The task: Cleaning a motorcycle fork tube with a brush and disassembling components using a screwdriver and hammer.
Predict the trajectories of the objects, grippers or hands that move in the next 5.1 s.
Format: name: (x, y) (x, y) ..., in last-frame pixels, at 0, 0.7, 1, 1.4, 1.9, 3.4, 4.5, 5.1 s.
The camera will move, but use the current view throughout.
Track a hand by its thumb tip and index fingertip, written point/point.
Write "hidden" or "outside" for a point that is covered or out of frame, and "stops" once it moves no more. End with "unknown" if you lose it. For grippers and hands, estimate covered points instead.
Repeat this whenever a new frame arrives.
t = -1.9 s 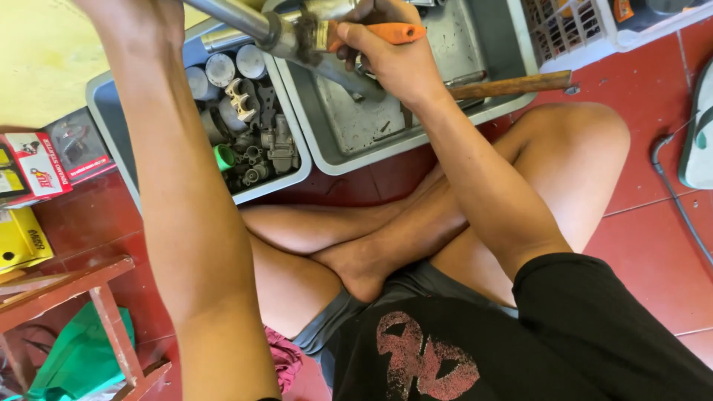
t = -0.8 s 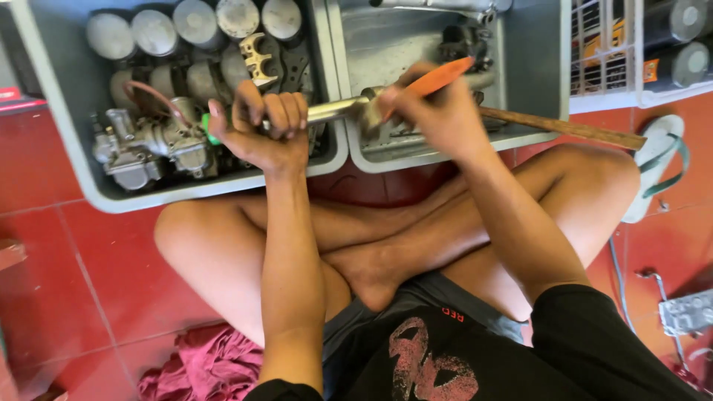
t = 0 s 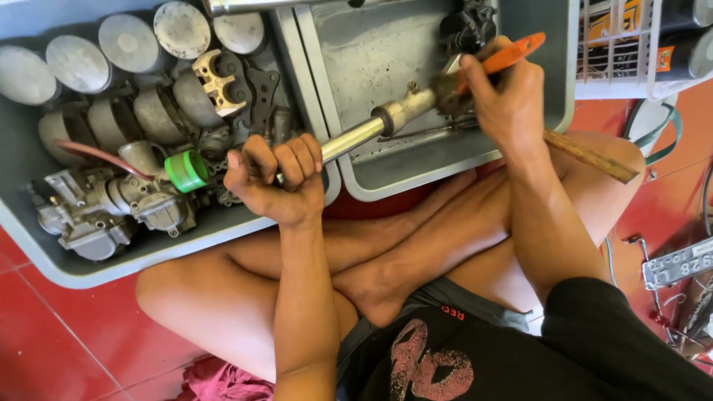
silver fork tube with black brake caliper: (396, 114) (406, 153) (407, 169) (407, 175) (417, 152) (421, 149) (446, 152) (437, 145)
orange-handled brush: (485, 67) (487, 79) (450, 120) (461, 147) (486, 147) (478, 143) (498, 131) (470, 107)
left hand: (230, 158)/(265, 181) (238, 167)/(264, 189) (254, 170)/(269, 190) (279, 184)/(263, 173) (331, 195)/(302, 189) (356, 181)/(327, 176) (368, 179)/(320, 184) (343, 154)/(309, 183)
right hand: (459, 70)/(467, 81) (461, 92)/(474, 95) (448, 125)/(455, 123) (442, 156)/(454, 156) (464, 157)/(478, 161) (458, 154)/(464, 153) (481, 159)/(499, 131) (442, 146)/(471, 112)

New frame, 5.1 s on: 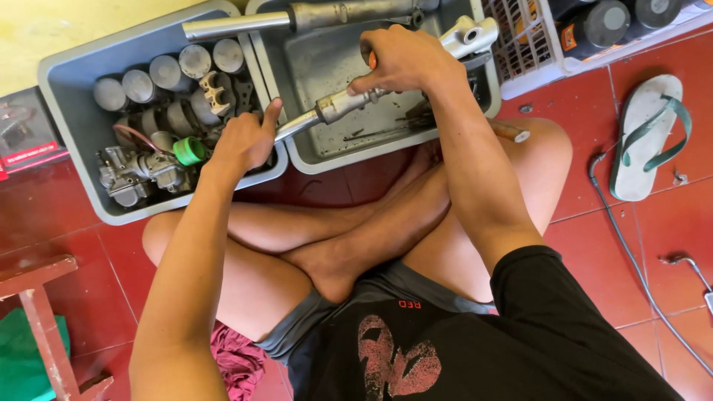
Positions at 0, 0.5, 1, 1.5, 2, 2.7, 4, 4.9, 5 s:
silver fork tube with black brake caliper: (356, 98) (369, 97) (370, 89) (366, 92) (363, 91) (359, 92) (374, 78) (374, 84) (381, 79)
orange-handled brush: (372, 60) (374, 64) (384, 43) (366, 87) (374, 73) (378, 85) (364, 132) (324, 124) (349, 115)
left hand: (276, 103)/(265, 141) (288, 105)/(272, 152) (305, 105)/(280, 88) (318, 122)/(294, 117) (322, 121)/(296, 114) (321, 119)/(294, 113) (308, 122)/(296, 106) (313, 126)/(289, 86) (313, 126)/(291, 86)
right hand: (355, 94)/(379, 67) (368, 67)/(385, 63) (366, 39)/(380, 34) (349, 77)/(359, 85) (356, 70)/(373, 79) (359, 91)/(368, 89) (359, 137)/(362, 125) (317, 128)/(325, 117) (340, 120)/(346, 113)

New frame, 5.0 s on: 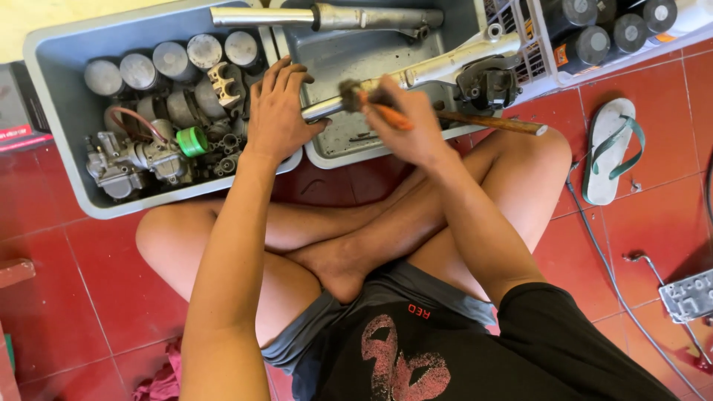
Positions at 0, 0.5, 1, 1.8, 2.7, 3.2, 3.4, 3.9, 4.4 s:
silver fork tube with black brake caliper: (396, 81) (400, 82) (396, 80) (394, 81) outside (121, 51) (77, 96) (54, 105) (144, 14)
silver fork tube: (332, 18) (332, 18) (332, 18) (332, 18) (332, 18) (332, 18) (332, 18) (351, 77) (365, 108)
orange-handled brush: (377, 108) (483, 68) (436, 80) (423, 60) outside (196, 23) outside (348, 55) outside
left hand: (323, 121)/(307, 79) (321, 117)/(309, 91) (324, 117)/(312, 95) (336, 103)/(307, 84) (266, 109)/(298, 94) (92, 172)/(111, 120) (81, 177)/(94, 136) (53, 181)/(78, 147) (51, 109)/(75, 89)
right hand: (367, 112)/(375, 106) (460, 66)/(471, 62) (409, 85)/(416, 88) (403, 107)/(410, 57) (366, 9)/outside (181, 77)/(158, 3) (258, 29)/outside (336, 94)/(331, 66) outside

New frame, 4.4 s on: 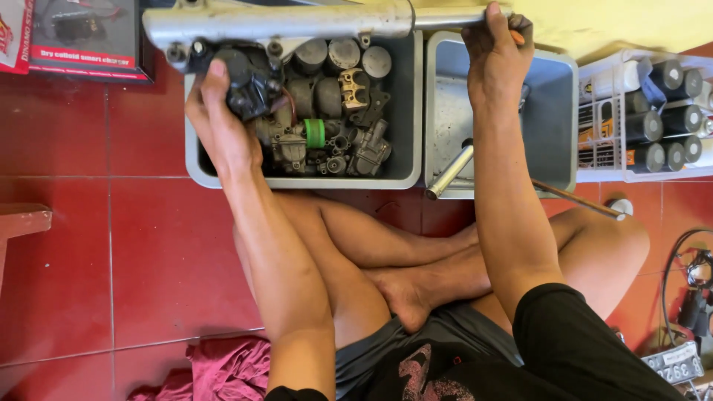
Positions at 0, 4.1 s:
silver fork tube with black brake caliper: (329, 20) outside
orange-handled brush: (516, 37) outside
left hand: (211, 70)/(224, 57) (247, 43)/(200, 9)
right hand: (500, 13)/(509, 27) outside

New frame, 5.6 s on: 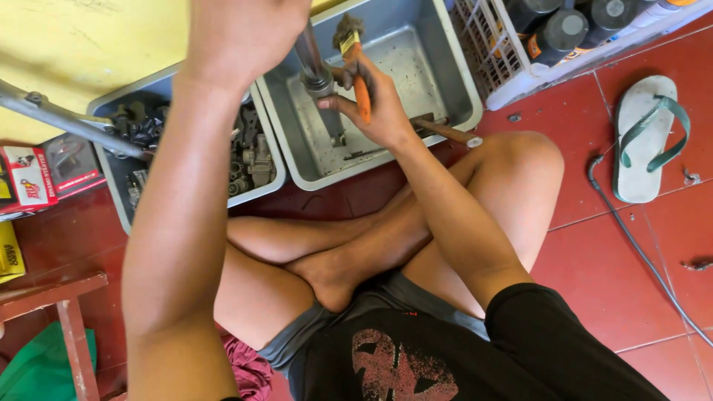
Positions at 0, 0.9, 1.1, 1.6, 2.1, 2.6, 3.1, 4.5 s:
silver fork tube: (317, 80) (180, 127) (233, 107) (236, 92) (155, 136) (152, 144) (168, 26) (192, 62)
orange-handled brush: (358, 72) (321, 86) stops
wooden-handled hammer: (443, 130) (365, 113) (378, 83) stops
screwdriver with red neck and clear handle: hidden hidden hidden hidden (287, 164) hidden hidden (267, 81)
left hand: outside/(317, 2) (190, 56)/(206, 83) (182, 75)/(193, 93) (178, 111)/(186, 124) (182, 96)/(187, 116) (194, 58)/(193, 80) (231, 38)/(205, 16) (189, 61)/(243, 57)
right hand: (326, 105)/(350, 86) (389, 100)/(394, 99) (399, 85)/(402, 81) (317, 139)/(326, 131) (344, 185)/(348, 188) (351, 162)/(353, 160) (368, 115)/(374, 118) (288, 99)/(278, 81)

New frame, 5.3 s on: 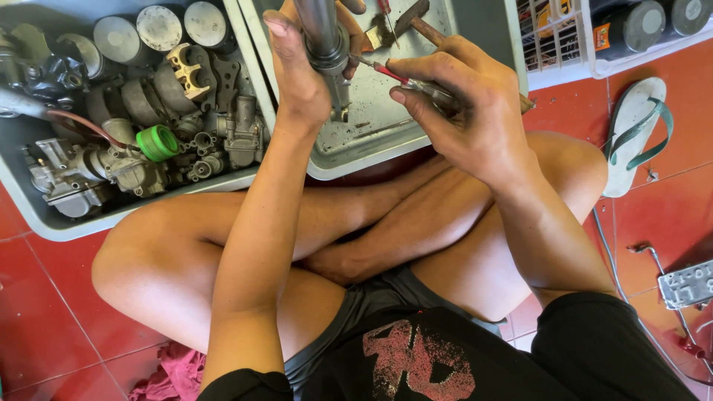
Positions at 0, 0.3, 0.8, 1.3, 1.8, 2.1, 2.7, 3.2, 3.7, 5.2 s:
silver fork tube: (328, 51) (329, 46) (325, 43) (348, 28) (340, 31) (349, 36) (359, 49) (365, 55) (347, 41) (397, 50)
screwdriver with red neck and clear handle: (410, 82) (403, 87) (374, 82) (470, 31) (403, 77) (403, 74) (418, 77) (423, 75) (428, 84) (428, 86)
left hand: (269, 30)/(353, 9) (270, 24)/(356, 11) (301, 41)/(341, 11) (400, 56)/(379, 36) (378, 35)/(368, 34) (379, 48)/(373, 43) (382, 62)/(376, 44) (386, 66)/(379, 48) (379, 54)/(363, 36) (417, 66)/(390, 24)
right hand: (399, 98)/(395, 68) (391, 103)/(388, 74) (379, 90)/(379, 60) (468, 50)/(472, 28) (400, 85)/(395, 64) (411, 86)/(404, 66) (427, 83)/(415, 74) (437, 76)/(430, 69) (420, 90)/(417, 69) (419, 83)/(429, 69)

